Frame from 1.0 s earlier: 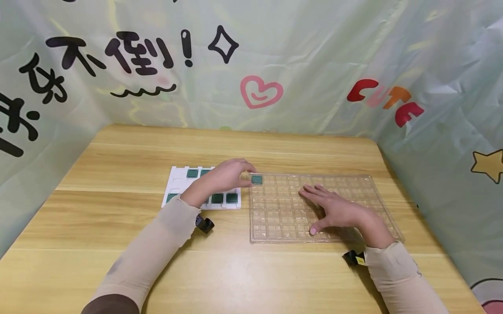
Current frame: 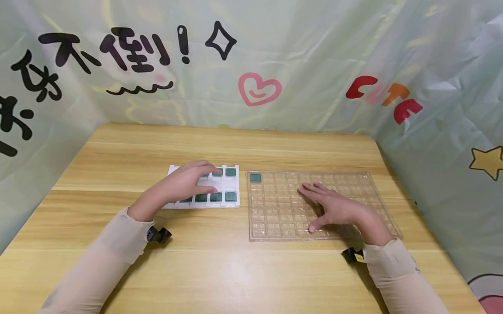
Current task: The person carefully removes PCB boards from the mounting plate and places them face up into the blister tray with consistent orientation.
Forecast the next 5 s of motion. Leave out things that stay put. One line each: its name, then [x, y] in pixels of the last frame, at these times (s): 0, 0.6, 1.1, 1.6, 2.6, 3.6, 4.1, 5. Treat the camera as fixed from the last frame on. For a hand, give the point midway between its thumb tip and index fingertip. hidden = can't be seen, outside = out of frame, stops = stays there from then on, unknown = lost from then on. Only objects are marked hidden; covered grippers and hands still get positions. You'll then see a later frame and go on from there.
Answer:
left hand: [223, 183] [206, 187] [196, 193] [184, 195] [177, 201] [177, 201] [177, 199] [178, 194]

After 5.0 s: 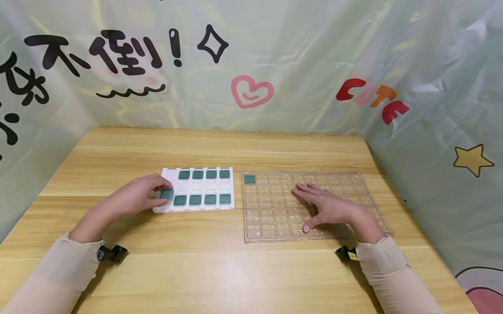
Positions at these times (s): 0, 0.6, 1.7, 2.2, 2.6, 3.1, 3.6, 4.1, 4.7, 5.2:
small green PCB board: [167, 194] [182, 187] [212, 172] [228, 170] [237, 171] [250, 173] [259, 174] [262, 176] stops
left hand: [172, 198] [188, 191] [219, 175] [235, 174] [244, 175] [257, 175] [266, 176] [270, 178] stops

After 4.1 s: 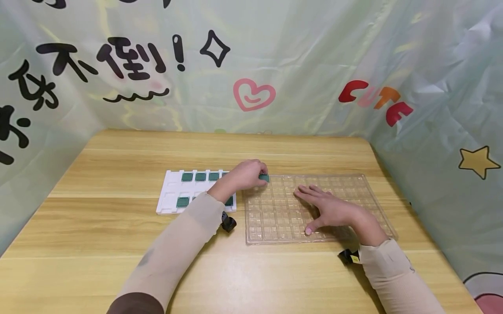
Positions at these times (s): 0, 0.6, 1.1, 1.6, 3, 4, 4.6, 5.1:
left hand: [272, 180] [272, 182] [273, 183] [273, 183] [274, 182] [269, 184] [257, 185] [242, 189]

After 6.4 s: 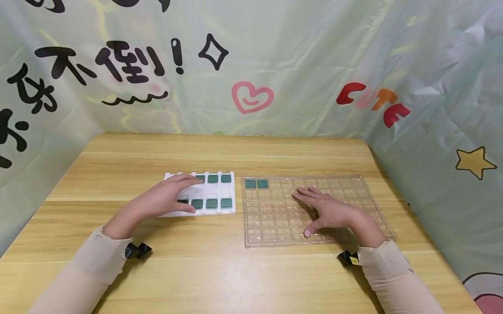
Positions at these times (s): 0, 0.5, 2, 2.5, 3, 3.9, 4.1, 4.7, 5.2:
small green PCB board: [182, 203] [182, 203] [182, 203] [182, 204] [182, 203] [182, 198] [183, 196] [189, 190] [202, 187]
left hand: [202, 197] [193, 202] [187, 207] [188, 207] [188, 206] [188, 201] [189, 198] [196, 194] [209, 190]

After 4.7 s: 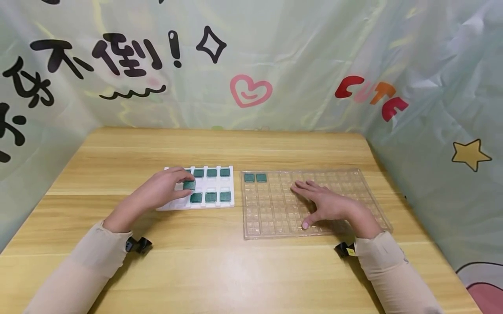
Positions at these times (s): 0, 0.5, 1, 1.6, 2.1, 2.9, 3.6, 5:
small green PCB board: [189, 185] [201, 181] [214, 178] [228, 175] [238, 176] [249, 180] [251, 185] [251, 187]
left hand: [195, 188] [208, 184] [220, 181] [236, 179] [246, 179] [258, 183] [260, 188] [260, 191]

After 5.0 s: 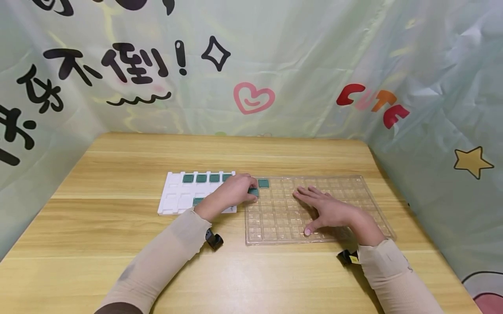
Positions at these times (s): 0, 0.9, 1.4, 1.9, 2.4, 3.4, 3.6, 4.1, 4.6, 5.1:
left hand: [262, 196] [262, 196] [262, 196] [262, 196] [261, 197] [256, 194] [253, 194] [243, 197] [234, 198] [224, 190]

